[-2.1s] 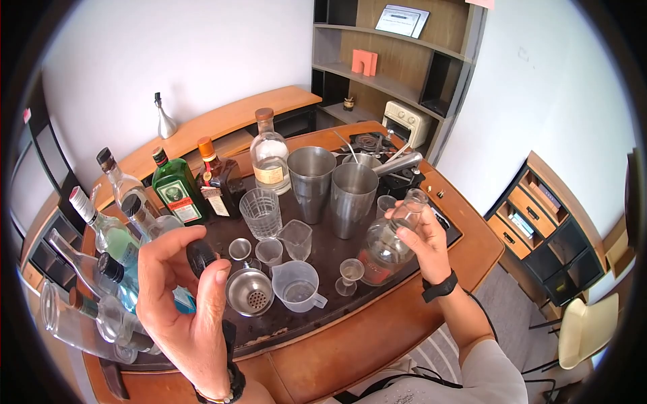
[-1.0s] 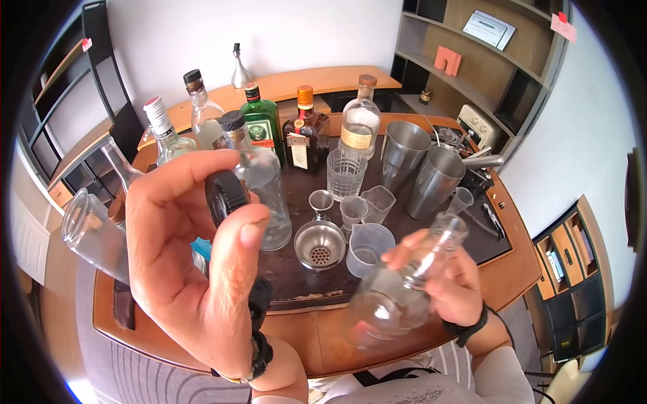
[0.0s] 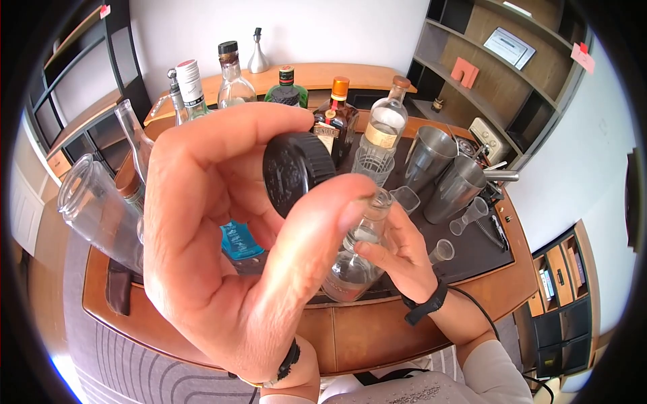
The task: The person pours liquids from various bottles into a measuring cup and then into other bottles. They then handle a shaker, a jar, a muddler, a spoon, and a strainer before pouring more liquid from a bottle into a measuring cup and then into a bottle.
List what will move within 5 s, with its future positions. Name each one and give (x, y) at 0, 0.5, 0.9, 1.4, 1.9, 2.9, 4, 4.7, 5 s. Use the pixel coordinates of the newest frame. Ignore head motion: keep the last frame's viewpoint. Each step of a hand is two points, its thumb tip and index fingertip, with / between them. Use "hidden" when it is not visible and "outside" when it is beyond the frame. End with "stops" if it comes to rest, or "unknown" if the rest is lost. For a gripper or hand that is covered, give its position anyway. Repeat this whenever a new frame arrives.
black screw cap: (298, 173) (326, 167) (324, 163) (363, 165) (353, 156) (379, 160) (358, 156) stops
small clear plastic jigger: (441, 252) (441, 252) (441, 252) (441, 252) (441, 252) (475, 226) (407, 185) (404, 187) (400, 187)
plastic measuring cup with handle: (400, 245) (400, 245) (403, 240) (398, 230) (392, 234) stops
left hand: (295, 161)/(251, 119) (353, 151)/(298, 119) (364, 164)/(308, 133) (397, 165)/(347, 136) (389, 165)/(334, 136) (400, 167)/(371, 138) (388, 167)/(357, 128) (392, 164)/(360, 130) (389, 169)/(361, 128)
right hand: (355, 249)/(358, 213) (406, 253)/(413, 192) (408, 269)/(411, 257) (410, 253)/(408, 246) (455, 258)/(470, 221) (472, 236)/(470, 214) (407, 208)/(400, 151) stops

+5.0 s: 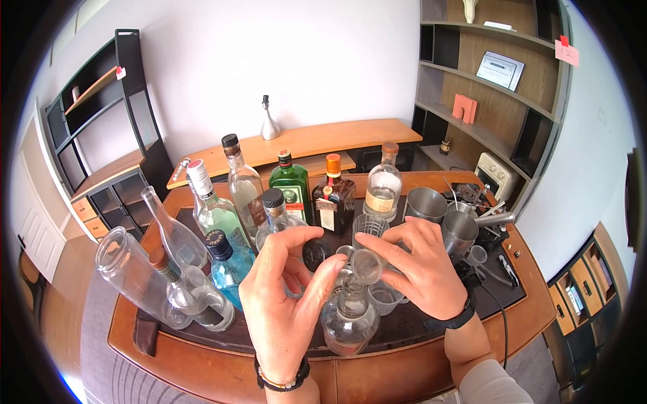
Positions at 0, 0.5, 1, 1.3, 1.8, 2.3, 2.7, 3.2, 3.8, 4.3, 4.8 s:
black screw cap: (315, 255) (317, 254) (317, 253) (316, 253) (316, 254) (316, 253) (316, 252) (316, 252) (302, 253) (303, 252) (282, 253)
small clear plastic jigger: (366, 266) (367, 265) (367, 266) (368, 266) (375, 265) (377, 264) (379, 265) (405, 263) (453, 276) (427, 308) (428, 307)
right hand: (384, 278)/(362, 238) (387, 278)/(361, 238) (385, 274)/(361, 236) (390, 265)/(362, 238) (389, 267)/(359, 246) (386, 266)/(358, 251) (384, 263)/(354, 258) (400, 275)/(396, 235) (450, 287)/(451, 260) (426, 318)/(427, 298) (418, 338)/(433, 278)

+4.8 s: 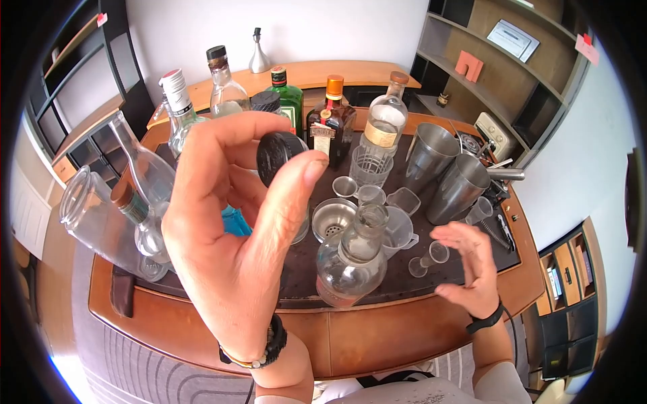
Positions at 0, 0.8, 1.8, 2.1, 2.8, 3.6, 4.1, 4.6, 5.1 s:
clear glass bottle with red label: (352, 265) (350, 264) (349, 272) (359, 271) (370, 270) (369, 272) (466, 223) (318, 103) (285, 117)
black screw cap: (281, 159) (196, 177) (366, 202) (376, 210) (389, 212) (361, 219) (573, 77) (331, 18) (280, 85)
left hand: (302, 151)/(273, 128) (238, 157)/(219, 140) (373, 225)/(362, 182) (378, 235)/(372, 190) (387, 238)/(391, 198) (397, 236)/(361, 165) unknown
right hand: (431, 293)/(452, 222) (368, 250)/(360, 209) (348, 274)/(338, 228) (361, 271)/(349, 227) (370, 275)/(353, 219) (363, 276)/(352, 222) (528, 167)/(489, 89) (314, 61)/(318, 46) (274, 117)/(277, 101)

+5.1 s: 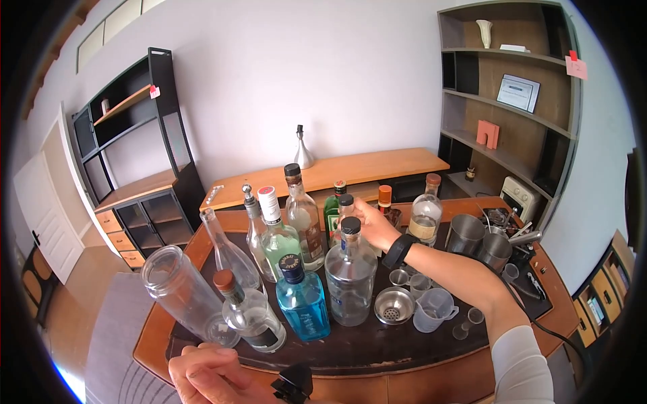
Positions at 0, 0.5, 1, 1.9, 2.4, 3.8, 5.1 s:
clear glass bottle with red label: (350, 224) (337, 231) (346, 232) stops
steel shaker tin: (464, 235) (464, 235) (464, 235) (464, 235) (464, 235) (472, 227) (478, 233)
square brown Cointreau bottle: (388, 216) (388, 216) (388, 216) (388, 216) (388, 216) (388, 216) (379, 231)
left hand: (182, 369)/(224, 353) (188, 357)/(231, 342) (204, 337)/(244, 328) (219, 336)/(257, 324) (214, 339)/(249, 320) (208, 339)/(241, 326) (214, 336)/(251, 320)
right hand: (341, 225)/(342, 211) (337, 233)/(334, 220) (383, 187)/(377, 178) (387, 223)/(402, 198) (411, 228)/(411, 215) (463, 228)/(459, 198) (374, 206)/(379, 199)

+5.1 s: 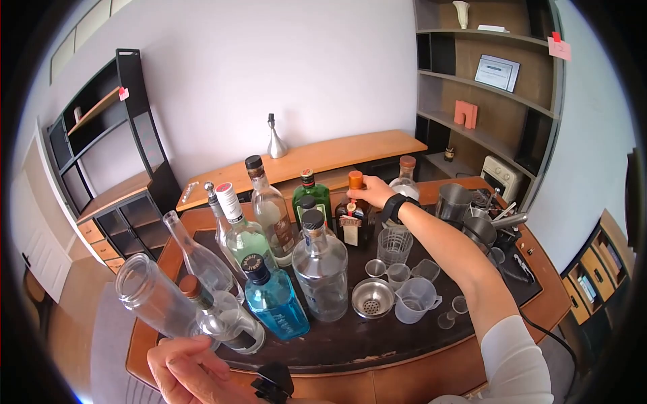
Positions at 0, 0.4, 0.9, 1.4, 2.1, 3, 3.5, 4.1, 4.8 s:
square brown Cointreau bottle: (353, 219) (354, 216) (385, 182) (477, 314) (436, 364) (428, 355) (433, 363) (434, 355) (441, 346)
orange screw cap: (356, 180) (357, 176) (402, 115) (518, 236) (465, 334) (462, 325) (461, 317) (462, 316) (471, 321)
left hand: (159, 358)/(200, 337) (157, 364)/(198, 342) (195, 337)/(230, 324) (380, 288)/(381, 281) (467, 339)/(474, 318) (463, 341)/(471, 313) (469, 333)/(470, 302) (478, 331)/(469, 314) (460, 348)/(486, 303)
right hand: (345, 194)/(351, 185) (348, 188)/(355, 179) (390, 129)/(385, 127) (510, 261)/(489, 255) (442, 357)/(433, 331) (428, 382)/(452, 313) (440, 387)/(447, 316) (438, 383)/(453, 309) (443, 374)/(463, 307)

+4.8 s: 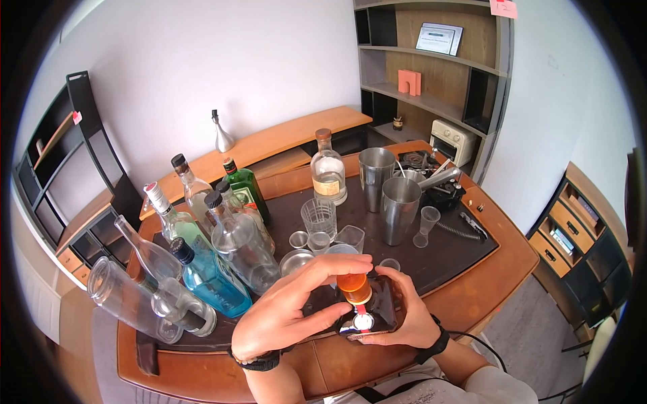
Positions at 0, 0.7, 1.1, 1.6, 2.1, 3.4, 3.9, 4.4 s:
square brown Cointreau bottle: (368, 311) (363, 312) (366, 311) (434, 273) (440, 267) (437, 263) (437, 259) (439, 257)
orange screw cap: (352, 282) (340, 290) (324, 278) (273, 270) (250, 265) (246, 264) stops
left hand: (350, 311)/(365, 262) (344, 312)/(359, 270) (352, 281)/(320, 267) (296, 273)/(264, 255) (260, 263)/(240, 249) (255, 265)/(236, 249) (253, 264)/(233, 248) (250, 261)/(230, 245)
right hand: (364, 340)/(378, 270) (361, 343)/(372, 274) (367, 341)/(378, 273) (425, 301)/(446, 240) (438, 293)/(452, 235) (447, 282)/(429, 250) (450, 277)/(427, 248) (453, 272)/(424, 248)

